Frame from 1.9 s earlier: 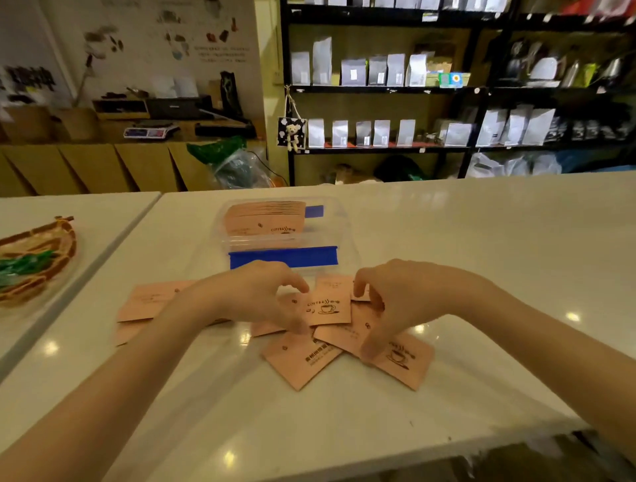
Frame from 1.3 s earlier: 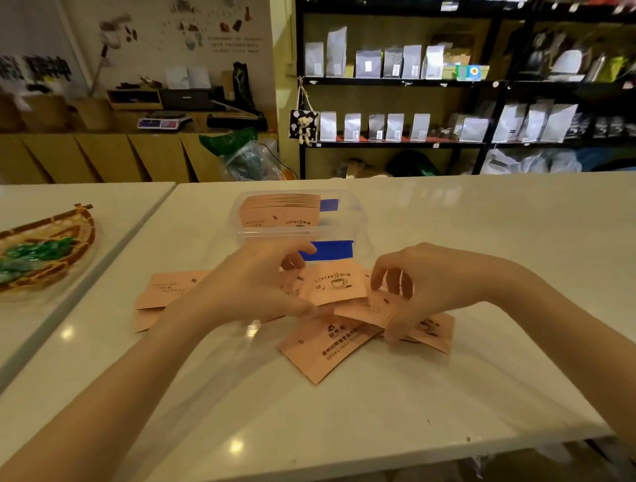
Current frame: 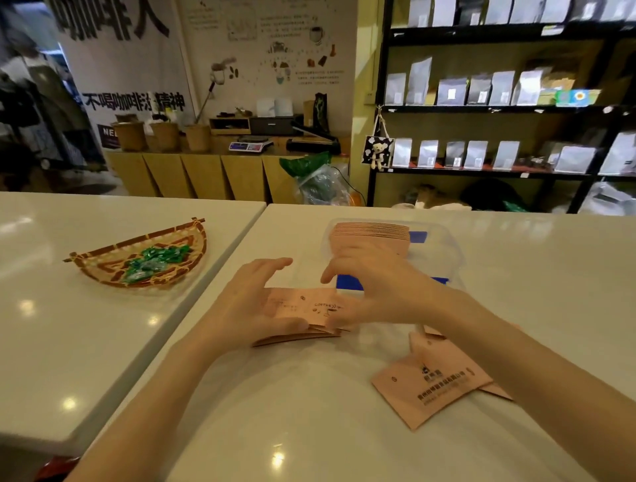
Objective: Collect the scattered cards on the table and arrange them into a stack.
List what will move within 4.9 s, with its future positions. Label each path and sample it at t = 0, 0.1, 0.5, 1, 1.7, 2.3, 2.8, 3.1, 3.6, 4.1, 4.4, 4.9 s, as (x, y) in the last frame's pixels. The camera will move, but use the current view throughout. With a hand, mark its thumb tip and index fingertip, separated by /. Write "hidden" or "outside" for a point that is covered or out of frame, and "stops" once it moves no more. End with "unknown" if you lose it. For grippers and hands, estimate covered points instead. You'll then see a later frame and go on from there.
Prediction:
brown card with logo and text: (431, 382) (431, 382) (431, 382) (441, 373) (380, 329) (344, 324) hidden hidden hidden hidden hidden hidden
brown card with cup drawing: (437, 329) (437, 329) (437, 329) (507, 337) (519, 331) (359, 296) (315, 302) (305, 308) (303, 299) stops
brown card with logo and text: (477, 372) (477, 372) (477, 372) (477, 372) (477, 372) (477, 372) (477, 372) (477, 372) (477, 372) (481, 371) (502, 372) (464, 306)
left hand: (313, 322)/(299, 252) (322, 320)/(309, 253) (447, 394)/(425, 305) (486, 416)/(444, 340) (408, 357)/(397, 296) (352, 333)/(339, 278) (311, 331)/(293, 267) (297, 359)/(289, 278) (328, 329)/(332, 259) (458, 373)/(450, 316) (480, 387)/(474, 336) (441, 325)/(443, 273)
right hand: (320, 315)/(313, 279) (331, 314)/(324, 274) (436, 340)/(421, 303) (501, 358)/(499, 322) (513, 356)/(507, 316) (365, 323)/(361, 273) (324, 327)/(318, 284) (318, 331)/(311, 286) (400, 328)/(387, 283) (488, 394)/(467, 332) (502, 394)/(486, 345) (455, 323)/(445, 277)

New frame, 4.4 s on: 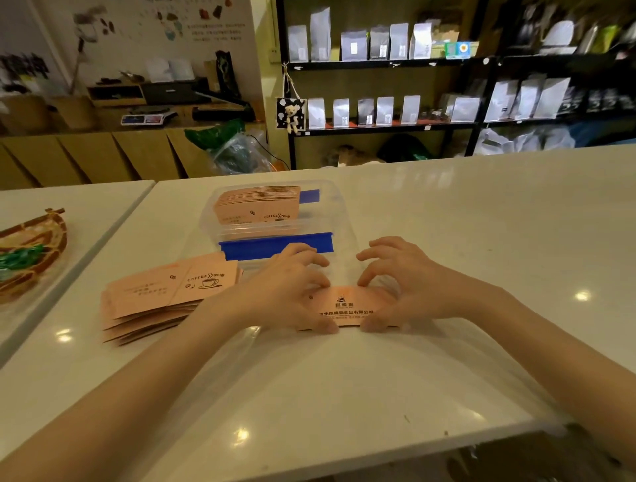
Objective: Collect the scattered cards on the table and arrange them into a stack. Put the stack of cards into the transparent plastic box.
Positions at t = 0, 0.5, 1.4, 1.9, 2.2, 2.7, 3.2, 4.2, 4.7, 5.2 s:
stack of brown paper cards: (167, 300) (167, 300) (167, 300) (190, 293) (177, 299) (170, 311) (230, 285) (301, 283) (295, 277) (298, 282)
brown card with logo and text: (348, 307) (292, 254) (176, 291) (189, 295) (176, 302) (170, 330) (235, 309) (302, 305) (297, 294) (303, 301)
left hand: (341, 325)/(340, 281) (287, 277)/(293, 226) (149, 289)/(156, 256) (153, 308)/(171, 278) (141, 319)/(157, 285) (134, 346)/(140, 286) (217, 313)/(219, 260) (285, 314)/(280, 268) (291, 294)/(280, 255) (302, 308)/(286, 255)
right hand: (356, 326)/(348, 286) (304, 272)/(298, 230) (184, 282)/(180, 252) (190, 300)/(192, 277) (175, 306)/(179, 286) (173, 327)/(172, 272) (240, 313)/(239, 278) (315, 320)/(322, 282) (307, 304)/(317, 261) (304, 314)/(306, 257)

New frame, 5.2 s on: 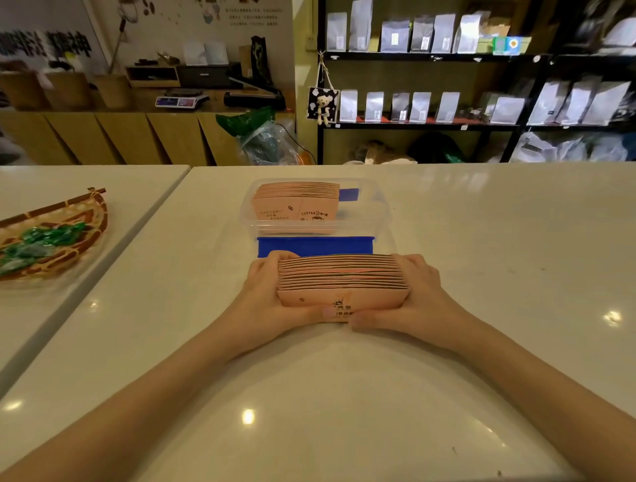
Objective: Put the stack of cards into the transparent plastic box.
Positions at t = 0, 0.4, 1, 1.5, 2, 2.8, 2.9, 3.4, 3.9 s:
stack of brown paper cards: (342, 285) (337, 288) (341, 293) (308, 195) (296, 196) (298, 211) (298, 212) (296, 210) (290, 216)
brown card with logo and text: (342, 304) (337, 305) (341, 310) (309, 205) (296, 208) hidden hidden hidden hidden
left hand: (345, 314)/(331, 256) (310, 306)/(307, 262) (321, 312)/(324, 274) (281, 203)/(284, 169) (271, 208)/(271, 183) (273, 212)/(276, 191) (272, 213)/(273, 192) (265, 214)/(265, 194) (277, 177)/(280, 162)
right hand: (345, 319)/(348, 258) (368, 310)/(371, 263) (370, 312)/(365, 276) (334, 198)/(333, 172) (315, 203)/(321, 176) (325, 215)/(325, 191) (330, 217)/(328, 192) (333, 217)/(326, 191) (339, 195)/(335, 179)

